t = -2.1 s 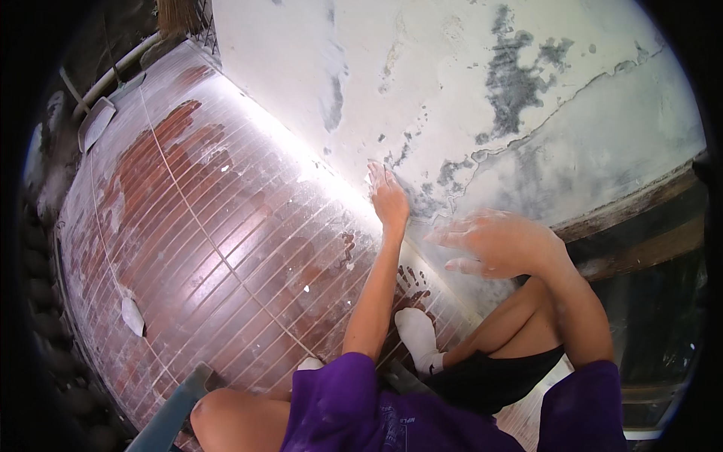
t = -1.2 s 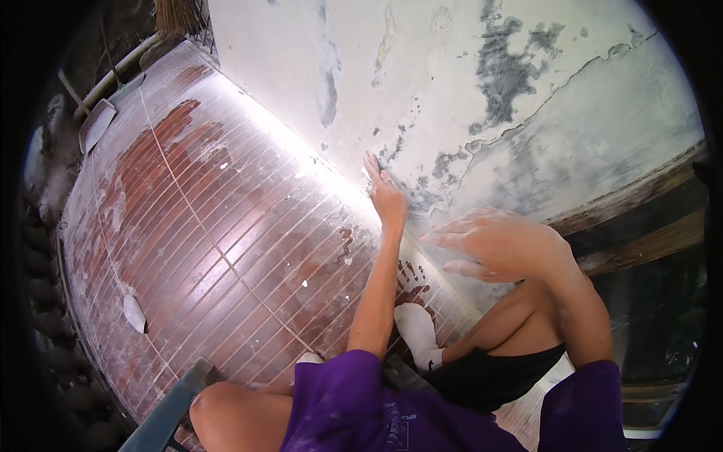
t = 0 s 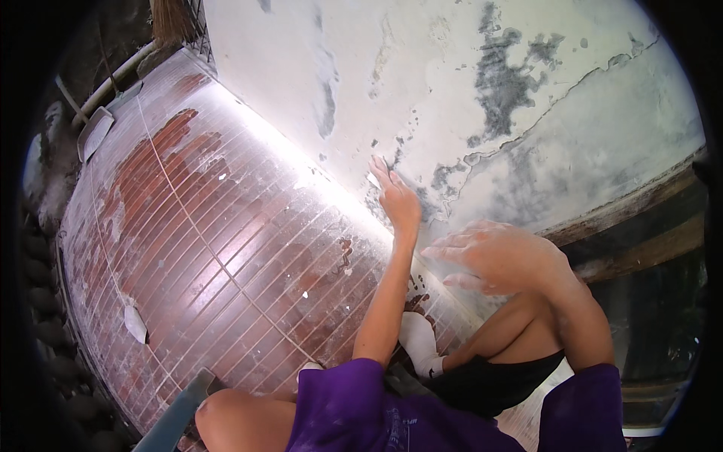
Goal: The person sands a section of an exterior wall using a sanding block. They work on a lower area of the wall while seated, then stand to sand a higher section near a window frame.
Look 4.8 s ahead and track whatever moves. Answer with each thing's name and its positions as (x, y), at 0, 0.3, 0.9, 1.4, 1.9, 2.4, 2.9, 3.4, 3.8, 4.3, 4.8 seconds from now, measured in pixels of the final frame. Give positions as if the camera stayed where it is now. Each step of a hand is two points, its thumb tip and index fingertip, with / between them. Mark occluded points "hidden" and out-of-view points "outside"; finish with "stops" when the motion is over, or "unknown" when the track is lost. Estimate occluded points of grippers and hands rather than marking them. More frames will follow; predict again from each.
folded reddish-brown sandpaper: (378, 173) (361, 169) (384, 158) (398, 160) (402, 142) (368, 136) (435, 139) (482, 70) (387, 169) (385, 75) outside
left hand: (390, 170)/(366, 156) (375, 163)/(356, 151) (401, 155)/(374, 139) (417, 157)/(385, 138) (422, 141)/(390, 119) (347, 133)/(342, 110) (412, 146)/(419, 126) (406, 172)/(414, 159) (303, 187)/(305, 163) (223, 243)/(223, 225) (237, 239)/(239, 222)
right hand: (451, 281)/(433, 254) (449, 282)/(432, 255) (449, 283)/(428, 255) (444, 291)/(427, 259) (444, 295)/(427, 265) (446, 264)/(426, 232) (431, 199)/(440, 128) (474, 87)/(458, 40) (382, 171)/(364, 142) (385, 81)/(372, 48) outside

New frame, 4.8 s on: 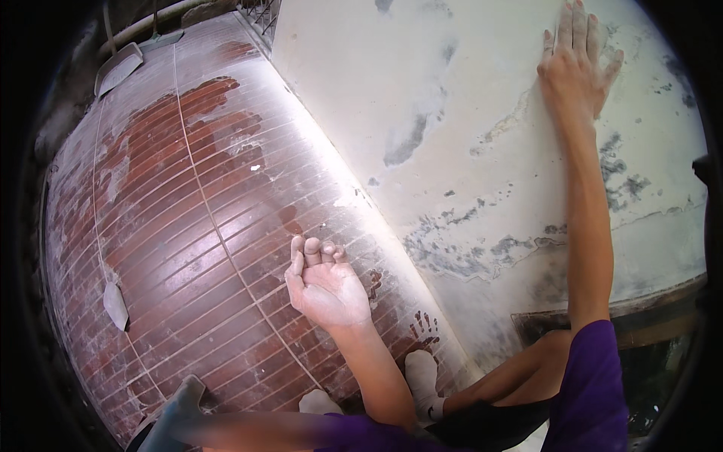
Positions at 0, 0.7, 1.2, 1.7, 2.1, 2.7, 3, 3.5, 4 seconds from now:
folded reddish-brown sandpaper: (573, 40) (503, 134) (414, 238) (499, 226) (531, 217) (506, 247) (508, 254) (513, 261) (510, 263)
left hand: (290, 259)/(294, 239) (284, 258)/(286, 235) (288, 261)/(289, 233) (381, 231)/(387, 207) (435, 220)/(428, 201) (441, 184)/(418, 165) (435, 183)/(409, 167) (468, 199)/(442, 176) (470, 221)/(448, 197)
right hand: (533, 54)/(546, 19) (485, 154)/(479, 116) (406, 254)/(396, 238) (506, 255)/(493, 220) (525, 250)/(516, 215) (518, 270)/(497, 242) (516, 271)/(496, 246) (517, 273)/(497, 249) (522, 273)/(500, 252)

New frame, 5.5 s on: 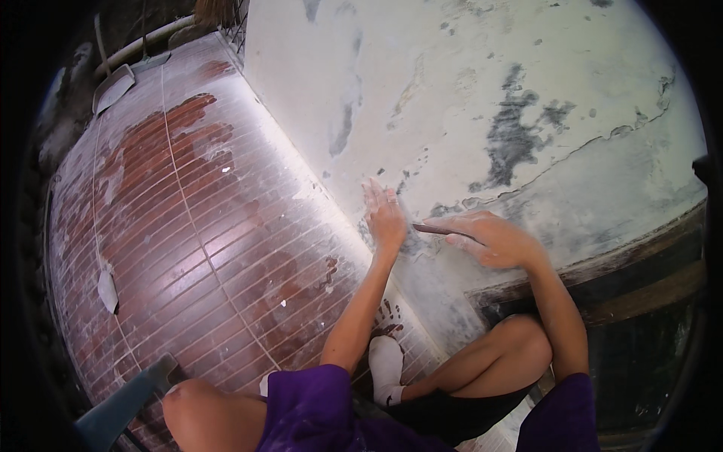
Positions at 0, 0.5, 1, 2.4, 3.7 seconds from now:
folded reddish-brown sandpaper: (436, 229) (437, 230) (430, 230) (431, 239) (340, 214)
left hand: (389, 192)/(371, 181) (381, 213)/(369, 204) (378, 222)/(372, 210) (360, 212)/(355, 197) (345, 221)/(333, 204)
right hand: (451, 240)/(426, 222) (452, 240)/(427, 222) (449, 239)/(423, 226) (450, 246)/(426, 235) (418, 256)/(407, 227)

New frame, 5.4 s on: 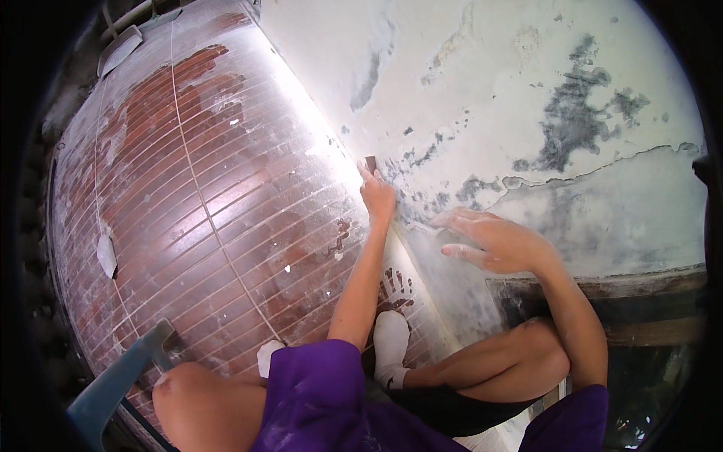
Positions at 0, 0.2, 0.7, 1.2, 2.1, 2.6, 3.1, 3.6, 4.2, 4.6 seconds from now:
folded reddish-brown sandpaper: (371, 166) (378, 173) (374, 168) (381, 175) (385, 175) (383, 176) (374, 149) (466, 138) (622, 147) (657, 157)
left hand: (379, 175)/(357, 162) (380, 180)/(361, 167) (378, 175)/(359, 164) (382, 178)/(359, 162) (382, 180)/(364, 161) (384, 181)/(368, 161) (377, 150)/(368, 131) (457, 151)/(480, 159) (483, 185)/(492, 185) (459, 181)/(467, 179)
right hand: (445, 252)/(436, 223) (445, 251)/(436, 223) (444, 258)/(435, 233) (445, 257)/(439, 235) (446, 261)/(448, 247) (447, 261)/(450, 248) (441, 240)/(436, 214) (474, 182)/(468, 131) (643, 166)/(623, 117) (677, 177)/(664, 128)

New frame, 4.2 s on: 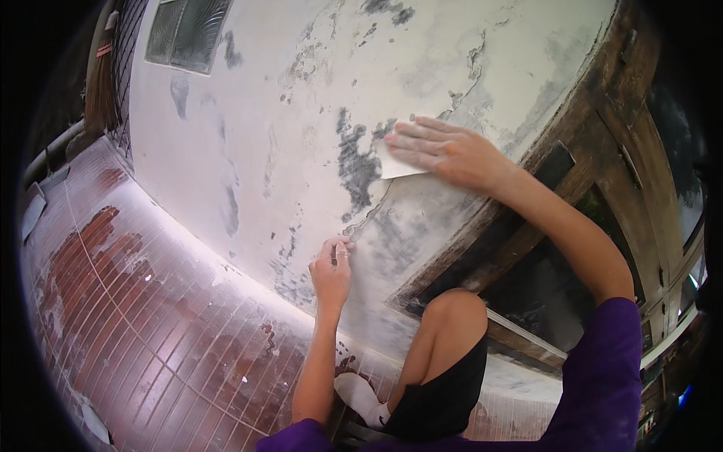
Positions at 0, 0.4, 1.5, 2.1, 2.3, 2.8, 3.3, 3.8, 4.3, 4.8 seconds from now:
folded reddish-brown sandpaper: (403, 157) (432, 141) (411, 151) (431, 98) (370, 193) (361, 214) (351, 225) (346, 240) (353, 228) (351, 244)
left hand: (337, 244)/(345, 239) (321, 250)/(327, 246) (355, 255)/(363, 253) (357, 261)/(367, 260) (352, 266)/(363, 266) (348, 267)/(359, 269) (388, 276)/(391, 282) (382, 278)/(389, 282) (352, 262)/(359, 267) (308, 253)/(317, 252)
right hand: (429, 154)/(392, 140) (460, 137)/(425, 119) (438, 161)/(404, 134) (459, 134)/(433, 98) (393, 208)/(361, 182) (381, 219)/(347, 205) (371, 229)/(339, 222) (361, 244)/(335, 242) (377, 233)/(349, 235) (370, 255)/(352, 251)

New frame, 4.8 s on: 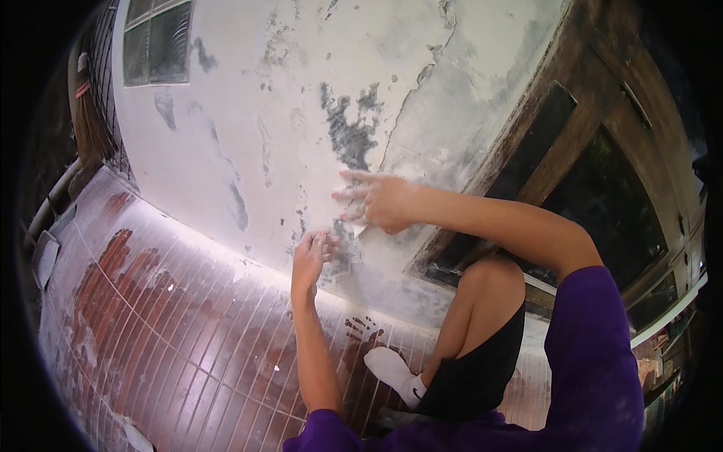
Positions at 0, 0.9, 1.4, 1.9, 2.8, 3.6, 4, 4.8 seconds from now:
folded reddish-brown sandpaper: (359, 217) (371, 189) (308, 233) (304, 121) (326, 166) (325, 198) (320, 136) (334, 193)
left hand: (320, 234)/(329, 231) (305, 237)/(313, 236) (274, 261)/(300, 222) (322, 129)/(303, 98) (339, 178)/(325, 146) (347, 200)/(326, 174) (332, 159)/(318, 128) (347, 205)/(331, 177)
right hand: (380, 225)/(362, 224) (386, 200)/(356, 192) (312, 230)/(307, 237) (380, 307)/(364, 289) (394, 302)/(373, 284) (391, 300)/(373, 278) (387, 300)/(376, 281) (384, 301)/(368, 282)

